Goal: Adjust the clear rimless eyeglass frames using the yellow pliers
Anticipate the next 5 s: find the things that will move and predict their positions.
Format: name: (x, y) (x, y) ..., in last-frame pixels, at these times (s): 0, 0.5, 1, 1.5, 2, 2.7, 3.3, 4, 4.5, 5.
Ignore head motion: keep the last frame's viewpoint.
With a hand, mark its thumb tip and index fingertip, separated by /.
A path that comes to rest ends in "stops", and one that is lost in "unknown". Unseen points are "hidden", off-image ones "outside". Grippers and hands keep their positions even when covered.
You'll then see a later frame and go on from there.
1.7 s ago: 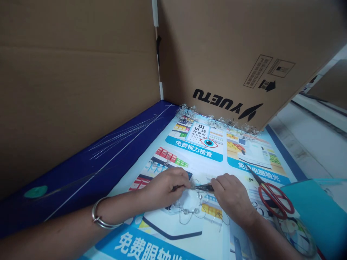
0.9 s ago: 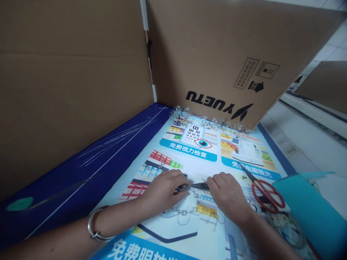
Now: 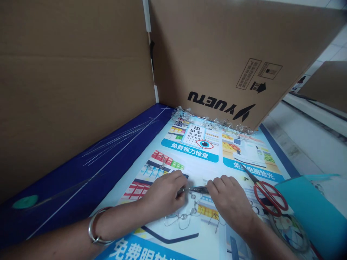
needle-nose pliers: (204, 190) (202, 190) (201, 192) (199, 193) (198, 193) (196, 195) (195, 191) (192, 187) (197, 184) (194, 187)
right hand: (213, 190)/(210, 186) (213, 191)/(208, 188) (213, 192)/(208, 188) (214, 194)/(208, 192) (212, 196)/(208, 195) (211, 199)/(207, 197) (207, 191)/(204, 192) (203, 184)/(203, 186) (205, 181)/(208, 185) (204, 182)/(203, 185)

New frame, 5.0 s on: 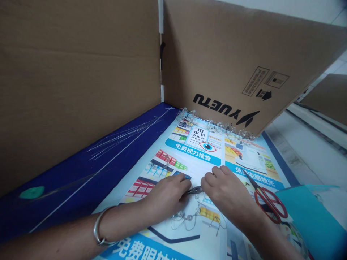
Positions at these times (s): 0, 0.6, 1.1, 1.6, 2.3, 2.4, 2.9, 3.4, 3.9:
needle-nose pliers: (199, 189) (199, 189) (200, 188) (200, 190) (200, 191) (201, 191) (206, 197) (199, 199) (200, 199)
right hand: (209, 185)/(208, 188) (211, 186)/(210, 190) (210, 186)/(210, 189) (210, 187)/(210, 190) (211, 188)/(209, 191) (213, 189)/(212, 192) (218, 196)/(216, 200) (211, 200)/(208, 197) (211, 202)/(209, 199)

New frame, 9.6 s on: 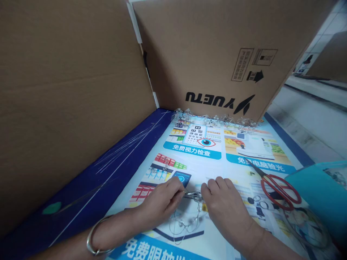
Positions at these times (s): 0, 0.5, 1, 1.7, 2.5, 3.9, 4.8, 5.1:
left hand: (180, 192)/(181, 197) (179, 193)/(181, 198) (179, 193)/(181, 198) (181, 192)/(180, 197) (179, 195)/(179, 200) (180, 195)/(181, 200) (174, 201)/(183, 198) (174, 200)/(183, 200)
right hand: (209, 196)/(205, 190) (209, 195)/(206, 192) (210, 194)/(206, 191) (209, 194)/(205, 188) (209, 197)/(205, 195) (210, 197)/(206, 195) (211, 198)/(207, 198) (211, 199)/(208, 200)

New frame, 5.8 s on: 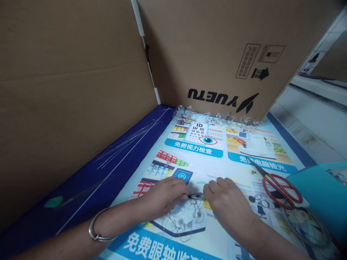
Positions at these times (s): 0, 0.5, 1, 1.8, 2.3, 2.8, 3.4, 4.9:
left hand: (184, 194)/(184, 198) (186, 193)/(184, 198) (184, 192)/(183, 198) (185, 192)/(183, 197) (183, 188)/(182, 195) (183, 186)/(181, 194) (182, 187)/(180, 194) (184, 190)/(180, 197)
right hand: (213, 194)/(210, 197) (212, 194)/(209, 197) (209, 197)/(207, 198) (210, 199)/(206, 197) (209, 198)/(205, 194) (209, 196)/(205, 192) (208, 195)/(205, 192) (211, 194)/(208, 194)

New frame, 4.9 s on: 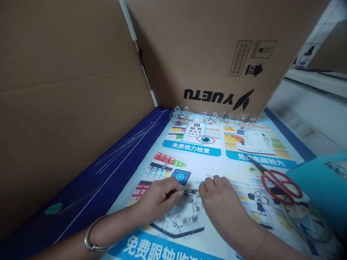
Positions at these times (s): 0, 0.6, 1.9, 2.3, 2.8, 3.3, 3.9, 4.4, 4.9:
needle-nose pliers: (196, 193) (194, 196) (190, 199) (194, 198) (192, 199) (194, 198) (192, 199) stops
left hand: (180, 190)/(176, 198) (175, 199)/(176, 204) (175, 190)/(169, 197) (177, 192)/(173, 199) (176, 190)/(172, 198) (174, 193)/(175, 197) stops
right hand: (208, 193)/(206, 193) (208, 195)/(203, 194) (204, 197)/(198, 198) (208, 197)/(202, 197) (205, 197)/(200, 198) (208, 197)/(202, 198) (205, 198)/(200, 200) (202, 197)/(197, 195) (202, 198)/(198, 196)

